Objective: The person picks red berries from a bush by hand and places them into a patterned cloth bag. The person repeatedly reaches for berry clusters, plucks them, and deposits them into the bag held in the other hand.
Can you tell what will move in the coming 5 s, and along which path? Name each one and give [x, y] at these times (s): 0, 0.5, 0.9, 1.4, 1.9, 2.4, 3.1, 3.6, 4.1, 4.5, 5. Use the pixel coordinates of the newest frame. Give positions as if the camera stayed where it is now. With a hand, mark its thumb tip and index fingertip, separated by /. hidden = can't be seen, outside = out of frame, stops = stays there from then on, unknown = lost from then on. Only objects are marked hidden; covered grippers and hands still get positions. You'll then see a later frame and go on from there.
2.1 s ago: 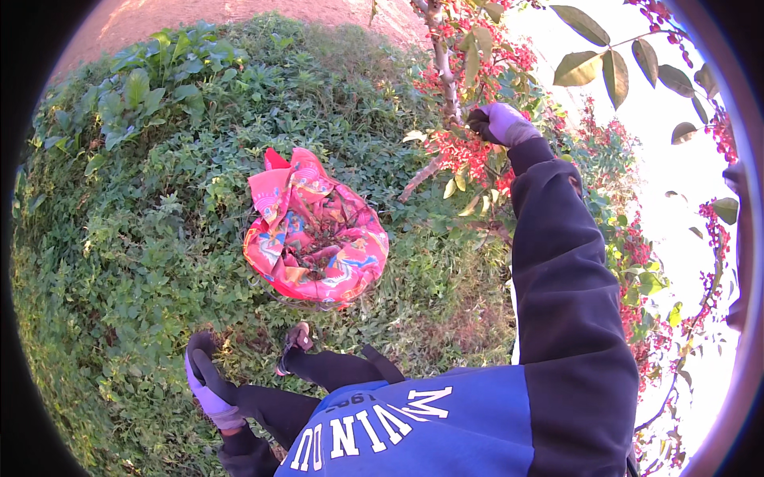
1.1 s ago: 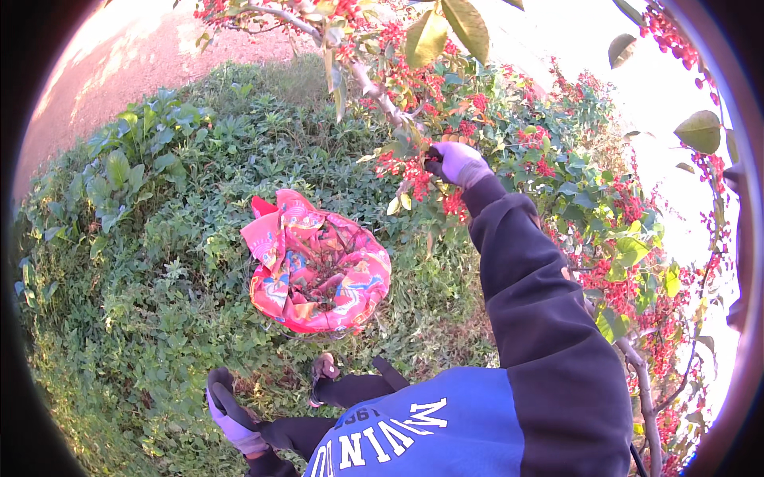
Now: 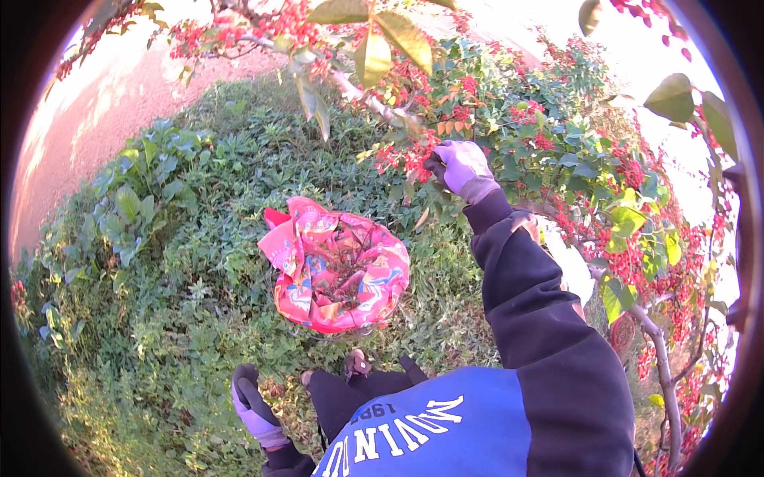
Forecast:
left hand: [241, 381]/[242, 367] [239, 372]/[244, 360] [258, 383]/[260, 374] [336, 383]/[337, 378] [336, 386]/[335, 381] [334, 384]/[336, 379] [330, 389]/[331, 385] stops
right hand: [426, 166]/[439, 162] [469, 153]/[466, 152] [465, 120]/[467, 114] [459, 115]/[465, 100] [456, 107]/[456, 103] [453, 111]/[457, 103] [451, 100]/[450, 98] [457, 107]/[461, 100] [447, 96]/[445, 94] [453, 103]/[452, 97] [452, 104]/[449, 100]

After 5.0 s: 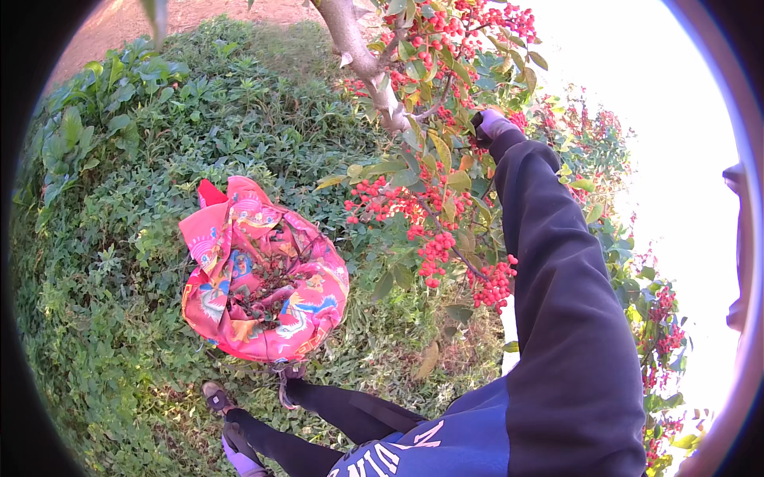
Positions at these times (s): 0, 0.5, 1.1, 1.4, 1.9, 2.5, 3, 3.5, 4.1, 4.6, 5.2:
left hand: [228, 430]/[235, 426] [230, 432]/[234, 426] [226, 434]/[228, 426] [221, 443]/[223, 435] [224, 445]/[225, 435] [225, 449]/[228, 441] [223, 448]/[230, 441] [228, 444]/[234, 439] [226, 444]/[231, 438] [232, 455]/[233, 445] [232, 458]/[233, 449]
right hand: [470, 132]/[468, 126] [488, 133]/[484, 130] [456, 116]/[453, 112] [452, 112]/[448, 110] [489, 103]/[478, 103] [476, 59]/[473, 54] [466, 55]/[465, 40] [414, 68]/[420, 65] [437, 71]/[433, 60] [472, 89]/[472, 88] [477, 74]/[472, 75]

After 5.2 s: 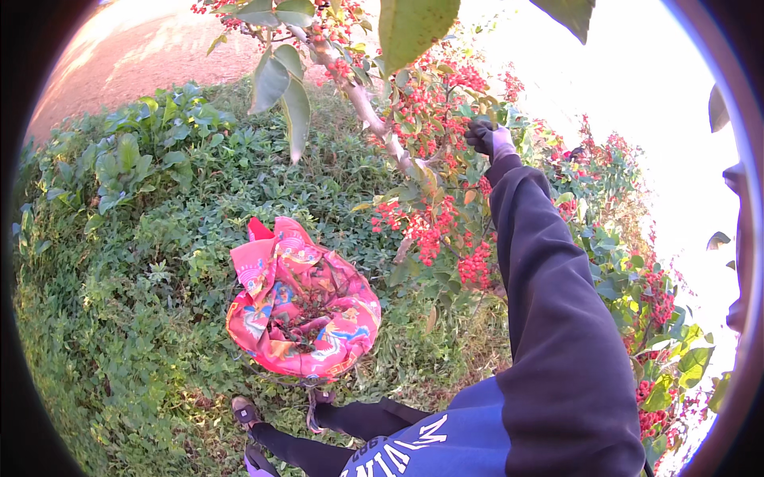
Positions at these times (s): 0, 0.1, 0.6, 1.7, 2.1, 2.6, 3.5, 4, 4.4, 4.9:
right hand: [472, 122]/[470, 124] [481, 124]/[472, 123] [464, 121]/[460, 125] [456, 133]/[458, 143] [459, 114]/[458, 108] [452, 120]/[454, 115] [407, 139]/[410, 127] [457, 100]/[451, 88] [430, 79]/[427, 75] [420, 85]/[417, 81]

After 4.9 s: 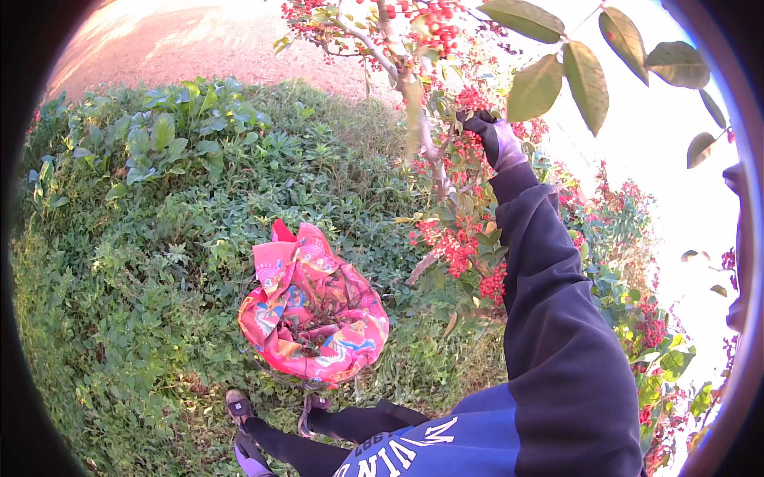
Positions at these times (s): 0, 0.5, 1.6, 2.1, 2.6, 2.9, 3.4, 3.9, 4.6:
right hand: [465, 122]/[462, 118] [462, 132]/[457, 122] [464, 126]/[457, 113] [453, 125]/[449, 109] [465, 123]/[458, 110] [457, 146]/[451, 131] [456, 148]/[450, 129] [473, 136]/[467, 124] [458, 156]/[458, 132]

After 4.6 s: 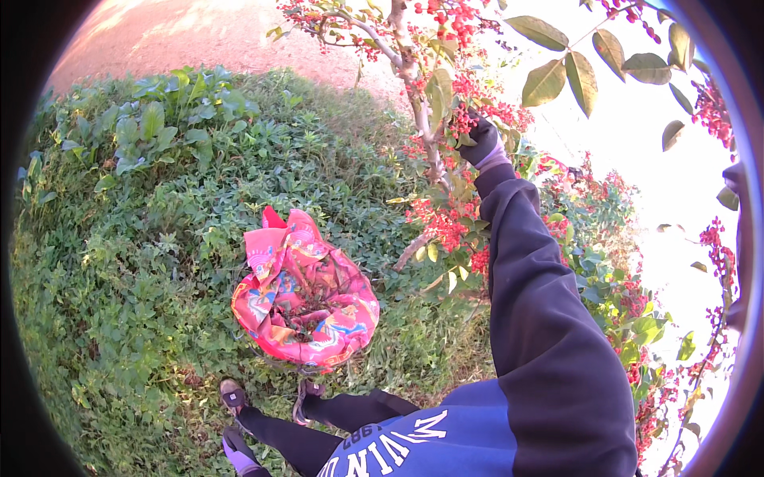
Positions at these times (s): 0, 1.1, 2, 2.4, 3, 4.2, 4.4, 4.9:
small bunch of red berries: hidden hidden [447, 261] [438, 257] [422, 251] [400, 274] [408, 270] hidden
left hand: [226, 431]/[229, 427] [197, 374]/[199, 365] [318, 293]/[322, 277] [405, 277]/[402, 266] [426, 261]/[420, 256] [386, 276]/[387, 265] [403, 271]/[399, 266] [408, 272]/[408, 263]
right hand: [451, 142]/[451, 119] [487, 231]/[487, 221] [434, 268]/[457, 253] [401, 278]/[416, 265] [416, 289]/[436, 243] [437, 199]/[438, 196] [464, 181]/[462, 175] [519, 120]/[509, 106]

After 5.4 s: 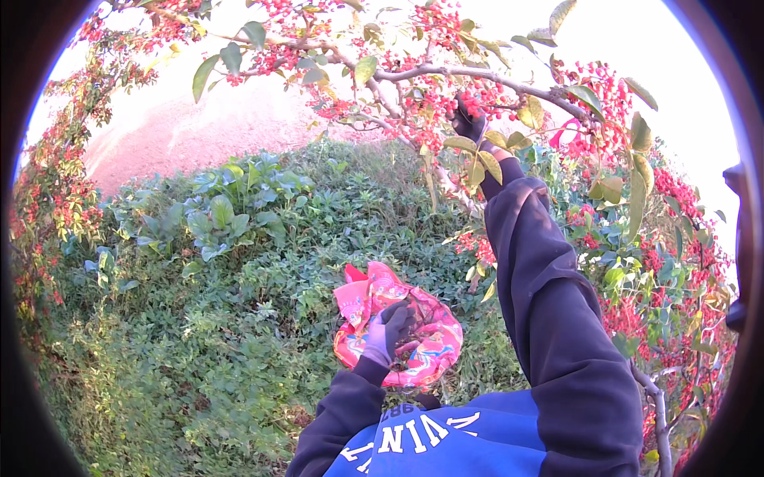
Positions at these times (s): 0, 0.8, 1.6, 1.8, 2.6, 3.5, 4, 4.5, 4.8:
thorny branch with red berry clusters: [394, 76] [394, 76] [394, 76] [394, 76] [358, 173] [351, 194] [351, 198] [365, 196] [360, 197]
left hand: [401, 309]/[405, 303] [302, 321]/[305, 308] [316, 232]/[309, 200] [392, 142]/[379, 85] [357, 168]/[358, 143] [352, 179]/[348, 158] [351, 173]/[348, 160] [359, 181]/[360, 158] [354, 178]/[353, 157]
right hand: [453, 102]/[452, 95] [363, 279]/[356, 263] [423, 121]/[416, 99] [429, 116]/[432, 102] [611, 268]/[624, 245] [549, 150]/[538, 134] [543, 235]/[525, 221] [563, 157]/[542, 143] [554, 224]/[535, 213]

